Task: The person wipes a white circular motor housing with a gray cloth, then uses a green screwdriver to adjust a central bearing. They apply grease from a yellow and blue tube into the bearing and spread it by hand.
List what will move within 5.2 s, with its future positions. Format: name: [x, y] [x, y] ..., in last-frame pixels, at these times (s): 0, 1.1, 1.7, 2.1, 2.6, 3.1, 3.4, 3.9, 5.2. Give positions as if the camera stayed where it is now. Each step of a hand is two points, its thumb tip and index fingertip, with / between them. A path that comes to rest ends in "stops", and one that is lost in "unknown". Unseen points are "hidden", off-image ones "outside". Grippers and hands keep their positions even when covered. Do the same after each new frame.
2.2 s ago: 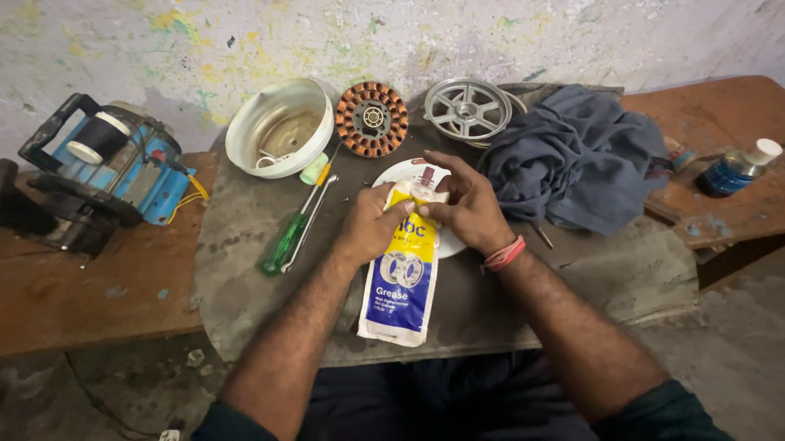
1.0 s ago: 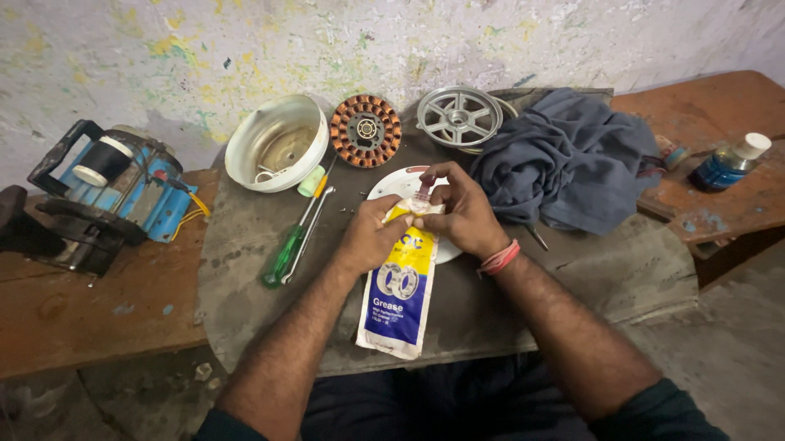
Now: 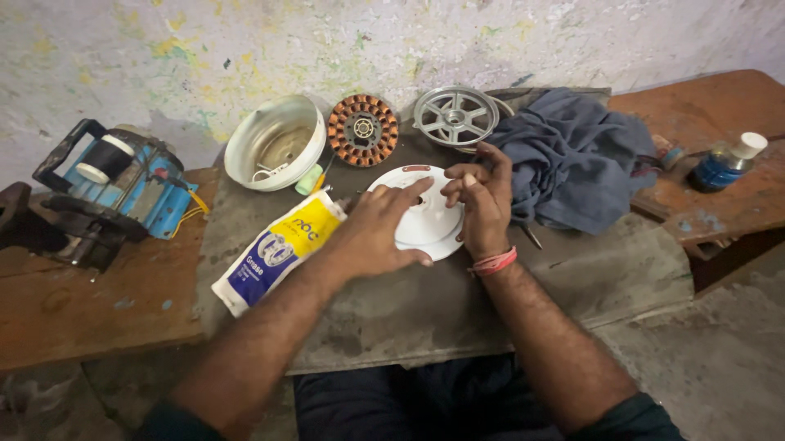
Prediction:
white circular motor cover with bearing: [416, 212] [393, 162] [397, 166] [401, 166] [402, 169] [399, 167] [400, 170] stops
left hand: [423, 260]/[424, 179] [339, 160]/[368, 133] [353, 171]/[379, 145] [363, 172]/[385, 150] [363, 175]/[382, 148] [360, 174]/[385, 149] [358, 174]/[382, 150] [357, 175]/[380, 150] [343, 170]/[379, 152]
right hand: [469, 178]/[478, 145] [457, 190]/[462, 148] [397, 206]/[402, 159] [389, 206]/[398, 157] [414, 195]/[414, 156] [408, 203]/[399, 162] [411, 200]/[411, 159] [387, 208]/[397, 162] [426, 209]/[432, 161]

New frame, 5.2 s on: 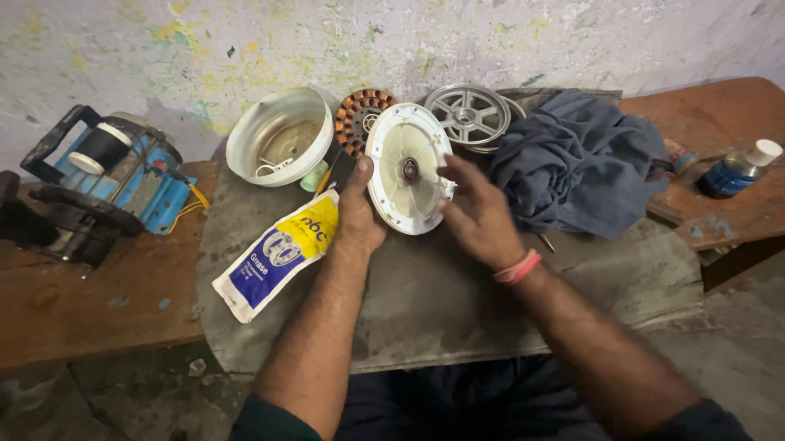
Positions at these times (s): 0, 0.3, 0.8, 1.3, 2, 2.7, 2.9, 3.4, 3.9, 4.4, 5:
right hand: [442, 205]/[450, 156] [405, 205]/[412, 162] [403, 205]/[411, 161] [421, 203]/[419, 159] [428, 199]/[434, 161] [406, 211]/[408, 170] [423, 196]/[420, 161] [422, 209]/[416, 163] [416, 200]/[430, 154] [405, 212]/[408, 171] [419, 196]/[418, 165]

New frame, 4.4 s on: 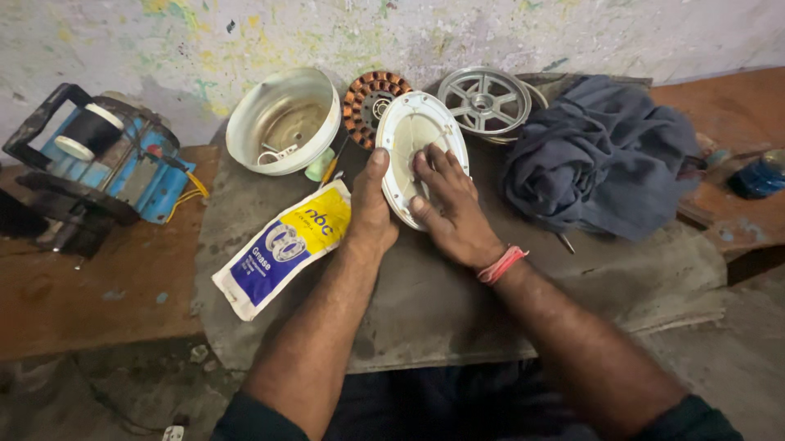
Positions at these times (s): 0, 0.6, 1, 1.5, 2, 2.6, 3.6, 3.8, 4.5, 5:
left hand: [376, 159]/[406, 144] [382, 159]/[414, 141] [382, 159]/[413, 144] [382, 160]/[413, 143] [386, 163]/[416, 146] [355, 160]/[398, 137] [382, 156]/[407, 144] [380, 156]/[404, 142] stops
right hand: [416, 206]/[419, 163] [431, 190]/[431, 156] [432, 193]/[425, 164] [435, 194]/[431, 164] [444, 190]/[436, 159] [442, 229]/[428, 176] [430, 206]/[429, 156] [425, 205]/[423, 159] [404, 211]/[420, 161] [491, 170]/[450, 160]

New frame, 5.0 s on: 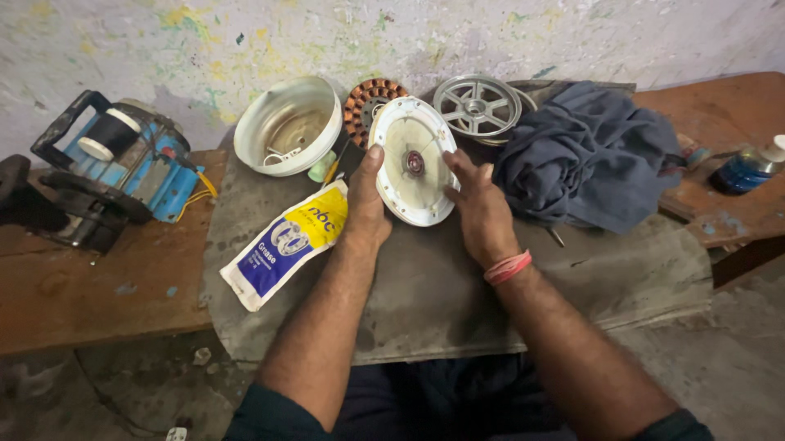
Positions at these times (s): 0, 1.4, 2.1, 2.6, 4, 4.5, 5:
right hand: [484, 167]/[445, 158] [418, 193]/[427, 155] [420, 189]/[415, 158] [422, 202]/[418, 157] [424, 200]/[427, 156] [423, 202]/[433, 154] [419, 207]/[418, 164]

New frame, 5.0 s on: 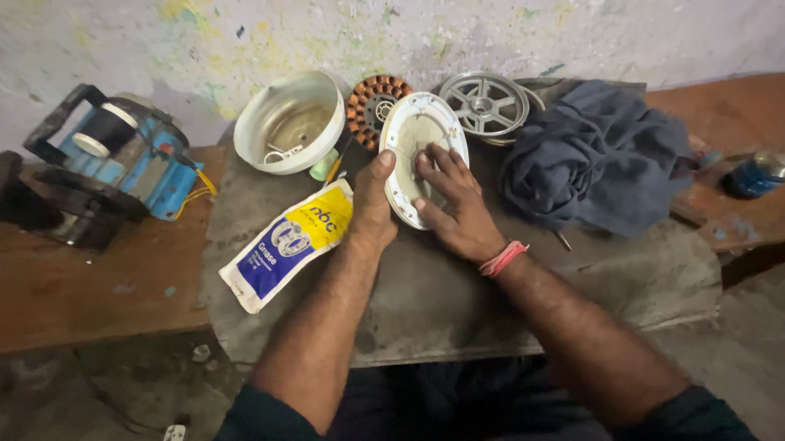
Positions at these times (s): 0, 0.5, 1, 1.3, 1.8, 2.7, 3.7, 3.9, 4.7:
right hand: [420, 205]/[420, 161] [425, 200]/[425, 159] [429, 210]/[421, 172] [433, 202]/[431, 152] [433, 202]/[427, 166] [436, 188]/[434, 152] [414, 205]/[425, 154] [415, 213]/[420, 162] [416, 216]/[421, 168]

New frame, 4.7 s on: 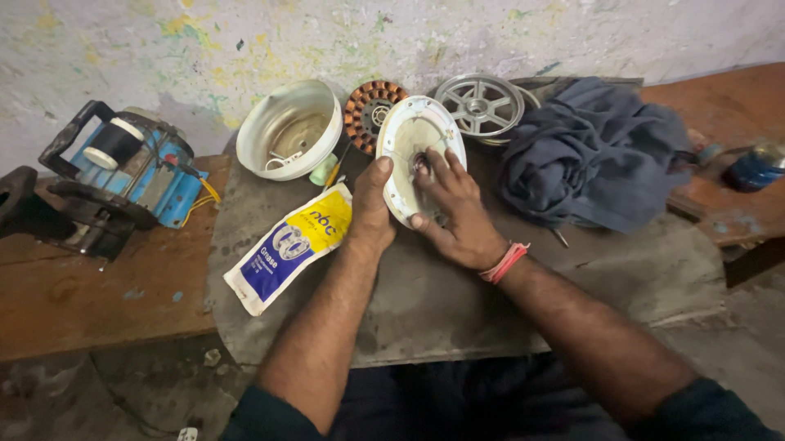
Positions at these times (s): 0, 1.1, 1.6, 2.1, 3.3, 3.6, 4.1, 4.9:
right hand: [417, 221]/[421, 174] [455, 216]/[463, 165] [416, 205]/[425, 156] [426, 211]/[420, 173] [407, 202]/[420, 158] [434, 190]/[424, 166] [414, 207]/[419, 168] [413, 215]/[423, 171]

